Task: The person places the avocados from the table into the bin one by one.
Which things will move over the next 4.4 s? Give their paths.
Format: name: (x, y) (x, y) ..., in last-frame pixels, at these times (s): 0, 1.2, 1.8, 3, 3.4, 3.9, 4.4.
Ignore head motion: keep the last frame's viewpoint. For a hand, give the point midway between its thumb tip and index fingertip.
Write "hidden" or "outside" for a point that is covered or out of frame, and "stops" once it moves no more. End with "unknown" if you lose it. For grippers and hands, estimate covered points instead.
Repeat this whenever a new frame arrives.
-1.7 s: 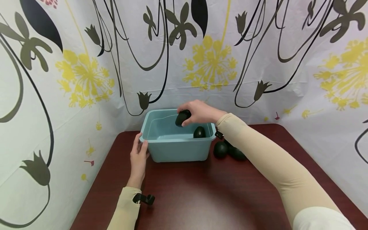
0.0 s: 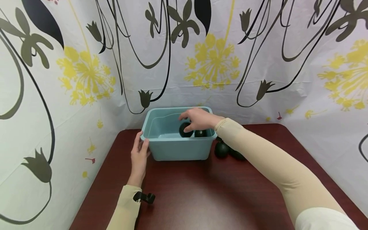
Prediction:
dark green avocado: (186, 130) (166, 134) stops
right hand: (184, 127) (194, 126) (206, 127) (224, 125) (228, 130) (232, 143) (236, 149)

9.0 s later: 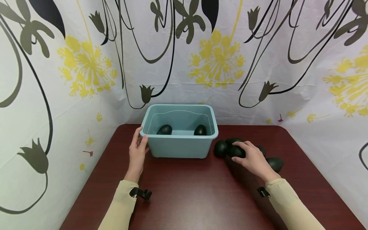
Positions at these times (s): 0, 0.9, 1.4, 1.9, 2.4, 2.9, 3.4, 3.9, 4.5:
dark green avocado: (237, 152) (237, 151) (237, 149) (236, 147) (236, 145) (235, 144) (234, 144) (232, 143) (229, 140)
right hand: (236, 151) (236, 150) (236, 148) (236, 146) (235, 145) (234, 143) (234, 143) (231, 142) (229, 140)

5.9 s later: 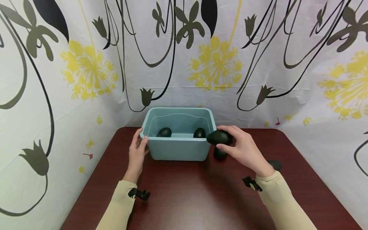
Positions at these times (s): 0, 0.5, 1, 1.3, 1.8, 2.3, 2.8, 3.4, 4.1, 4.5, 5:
dark green avocado: (220, 138) (217, 137) (213, 136) (211, 136) (209, 133) (207, 130) (205, 123) (198, 116) (191, 113) (188, 112) (185, 117)
right hand: (220, 137) (217, 137) (213, 136) (212, 135) (209, 133) (208, 128) (205, 122) (198, 116) (191, 112) (187, 112) (184, 118)

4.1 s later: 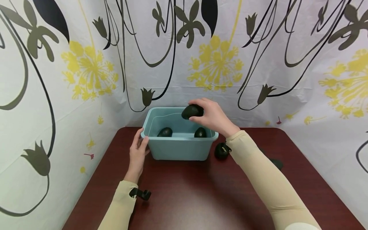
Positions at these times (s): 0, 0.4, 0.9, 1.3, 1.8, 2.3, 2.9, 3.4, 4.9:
dark green avocado: (193, 112) (189, 112) (186, 117) (185, 124) (187, 136) stops
right hand: (191, 111) (188, 112) (185, 118) (184, 125) (184, 127) (187, 130) (197, 130) (214, 127) (226, 144)

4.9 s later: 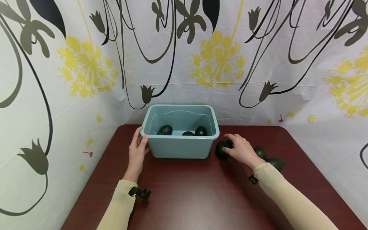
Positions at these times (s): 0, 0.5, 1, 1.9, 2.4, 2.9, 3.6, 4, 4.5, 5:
right hand: (227, 142) (225, 146) (223, 148) (221, 150) (220, 149) (220, 149) (218, 149) (221, 148) (224, 147) (225, 145)

